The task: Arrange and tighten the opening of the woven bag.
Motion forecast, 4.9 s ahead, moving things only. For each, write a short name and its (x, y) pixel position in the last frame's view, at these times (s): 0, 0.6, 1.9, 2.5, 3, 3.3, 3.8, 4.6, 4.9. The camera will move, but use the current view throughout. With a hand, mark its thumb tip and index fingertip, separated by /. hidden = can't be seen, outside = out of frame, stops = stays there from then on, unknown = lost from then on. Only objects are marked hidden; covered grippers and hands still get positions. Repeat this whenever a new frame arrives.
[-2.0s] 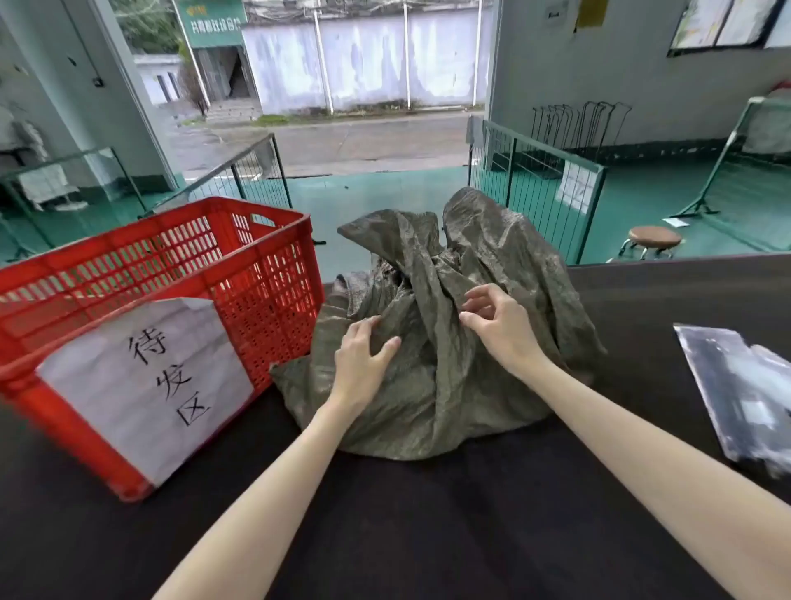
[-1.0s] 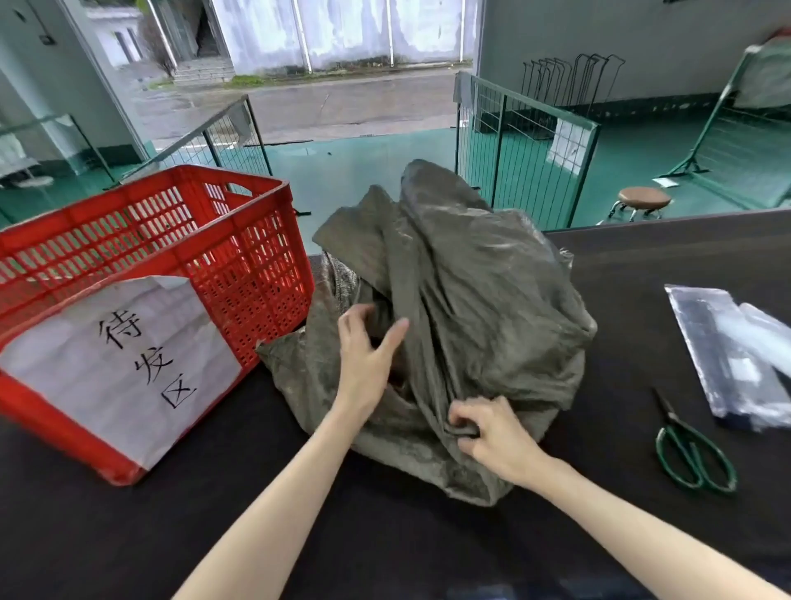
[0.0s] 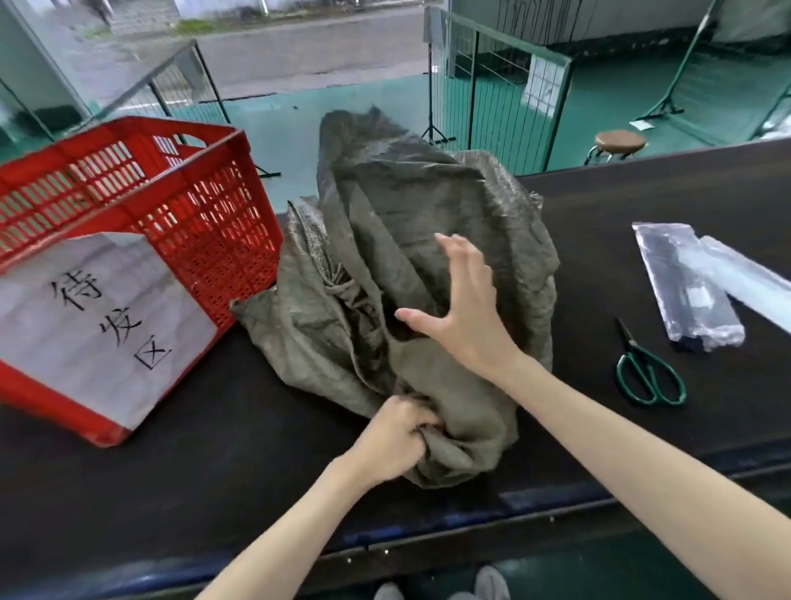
gray-green woven bag: (408, 303) (425, 314) (421, 328) (432, 329) (425, 330) (420, 332) (419, 334) (414, 345) (413, 343)
left hand: (414, 435)/(443, 440) (401, 383)/(405, 390) (422, 370)/(440, 354) (407, 373)/(349, 388) (399, 413)/(406, 384) (394, 367)/(423, 359) (396, 346)/(426, 350) (364, 354)/(371, 339) (380, 330)/(406, 339)
right hand: (398, 311)/(436, 237) (463, 354)/(459, 350) (473, 303)/(459, 302) (542, 362)/(539, 356) (427, 384)/(428, 332) (443, 414)/(424, 383) (430, 361)/(428, 356) (391, 346)/(381, 347) (432, 333)/(425, 294)

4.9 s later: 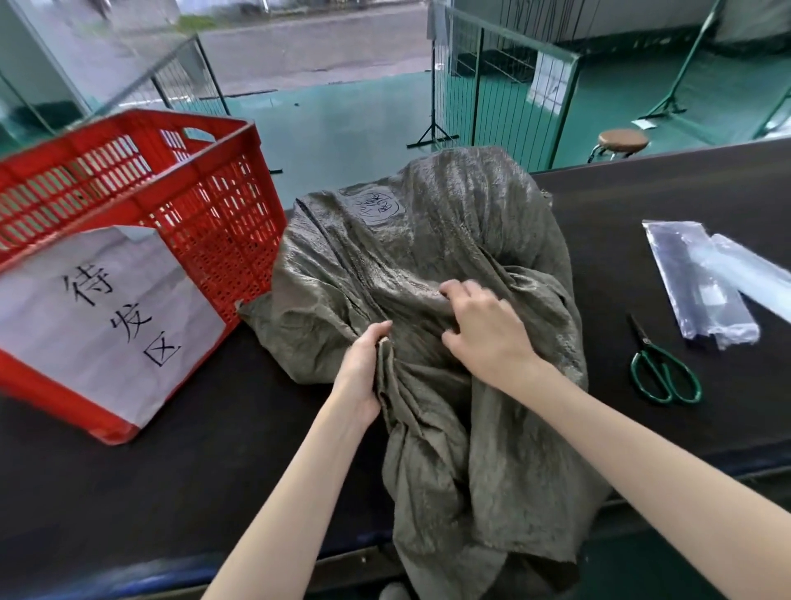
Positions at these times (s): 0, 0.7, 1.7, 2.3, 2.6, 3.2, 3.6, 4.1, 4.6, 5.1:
gray-green woven bag: (430, 340) (434, 331) (428, 327) (423, 325) (426, 320) (430, 324) (430, 324) stops
left hand: (396, 327)/(422, 337) (394, 336)/(408, 339) (406, 316)/(417, 326) (409, 289)/(438, 309) (418, 283)/(447, 312) (431, 321)/(433, 314) (441, 299)/(460, 321) (448, 333)/(454, 331) (434, 327)/(441, 328) (451, 339)/(461, 346)
right hand: (449, 330)/(442, 290) (418, 358)/(409, 353) (406, 369)/(395, 346) (464, 334)/(455, 321) (424, 350)/(403, 318) (469, 333)/(459, 319) (452, 356)/(450, 316) (429, 352)/(440, 312) (464, 367)/(494, 366) (466, 369)/(455, 351)

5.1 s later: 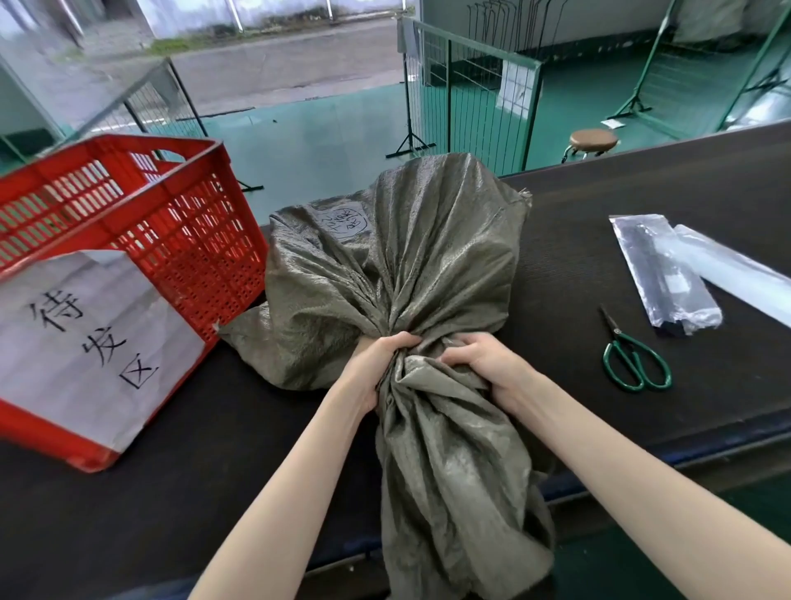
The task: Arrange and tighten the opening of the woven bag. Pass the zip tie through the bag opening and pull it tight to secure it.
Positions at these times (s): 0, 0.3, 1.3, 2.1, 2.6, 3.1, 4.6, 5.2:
gray-green woven bag: (402, 334) (404, 335) (410, 326) (404, 326) (412, 322) (420, 326) (466, 300) (456, 312)
left hand: (422, 341)/(434, 348) (409, 314)/(444, 344) (435, 343)/(437, 344) (435, 331)/(449, 355) (444, 325)/(450, 345) (449, 352)/(451, 357) (449, 331)/(425, 314) (446, 338)/(429, 326)
right hand: (437, 370)/(425, 353) (421, 369)/(406, 350) (435, 364)/(434, 356) (429, 367)/(435, 364) (433, 389)/(427, 375) (461, 345)/(458, 366) (664, 327)/(672, 331) (630, 325)/(630, 337)

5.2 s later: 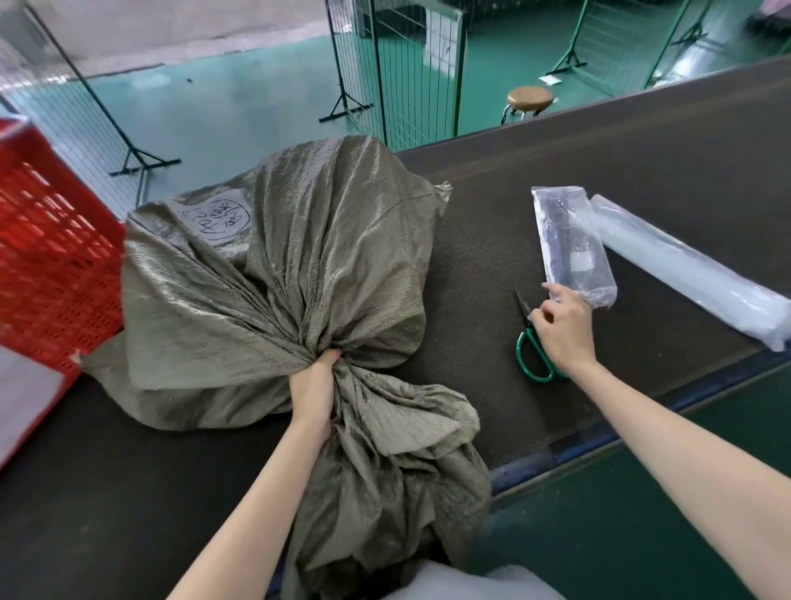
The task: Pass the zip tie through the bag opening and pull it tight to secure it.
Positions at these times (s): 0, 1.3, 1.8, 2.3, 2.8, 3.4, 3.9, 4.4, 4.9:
gray-green woven bag: (315, 340) (333, 338) (332, 337) (335, 339) (336, 327) stops
black zip tie: hidden (358, 362) (362, 366) (367, 371) (371, 375) (366, 340) (332, 279) (272, 249) (277, 251)
left hand: (339, 350)/(323, 335) (329, 370)/(344, 367) (248, 386)/(281, 364) (301, 404)/(316, 397) (230, 422)/(226, 421) (157, 378)/(154, 376) (191, 285)/(181, 288) (245, 283)/(235, 280) (242, 307)/(218, 279)
right hand: (538, 314)/(539, 326) (387, 362)/(363, 364) (350, 386)/(353, 385) (330, 393)/(335, 382) (380, 386)/(370, 387) (390, 331)/(393, 320) (339, 270)/(340, 270) (280, 255)/(272, 259) (275, 253)/(276, 259)

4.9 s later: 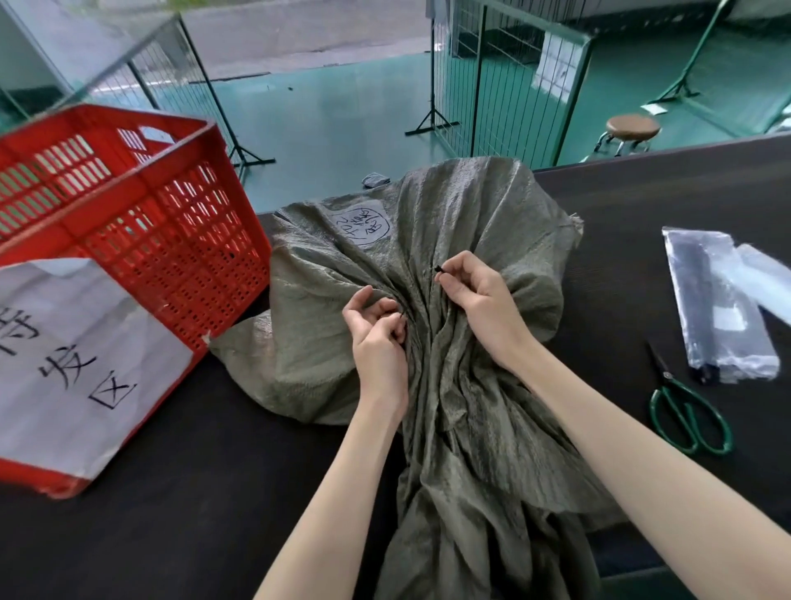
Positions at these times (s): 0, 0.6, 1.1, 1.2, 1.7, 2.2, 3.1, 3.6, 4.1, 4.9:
black zip tie: (439, 272) (441, 283) (424, 287) (425, 287) (431, 290) (428, 291) (425, 294) (424, 297) (424, 297) (414, 285)
left hand: (389, 322)/(374, 292) (420, 310)/(426, 310) (414, 318)/(424, 329) (413, 319)/(423, 331) (411, 315)/(413, 341) (406, 316)/(406, 341) (402, 316)/(398, 336) (398, 315)/(391, 334) (398, 314)/(389, 334) (401, 297)/(416, 316)
right hand: (439, 275)/(442, 282) (436, 273)/(453, 296) (452, 257)/(427, 262) (455, 264)/(431, 257) (445, 278)/(452, 277) (445, 279)/(449, 278) (445, 285)/(452, 281) stops

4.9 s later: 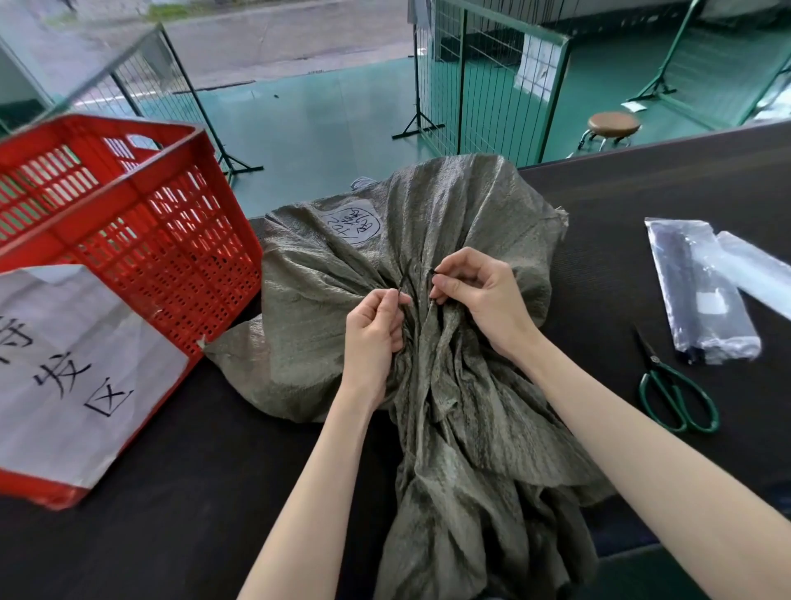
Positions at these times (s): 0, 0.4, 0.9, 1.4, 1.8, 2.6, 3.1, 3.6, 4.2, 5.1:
black zip tie: (405, 278) (426, 286) (421, 283) (419, 283) (418, 283) (421, 294) (428, 294) (437, 292) (430, 302) (443, 312)
left hand: (394, 291)/(409, 308) (407, 289)/(423, 306) (402, 289)/(414, 306) (401, 289)/(411, 308) (403, 290)/(412, 310) (407, 290)/(415, 314) (416, 297)/(422, 300) (425, 297)/(420, 306) (422, 308)/(415, 317) (425, 350)/(416, 352)
right hand: (433, 281)/(438, 274) (432, 284)/(436, 276) (428, 284)/(434, 279) (429, 284)/(432, 280) (429, 286)/(432, 280) (429, 273)/(426, 288) (430, 275)/(436, 297) (441, 266)/(447, 283) (427, 274)/(446, 304) (512, 185)/(520, 200)

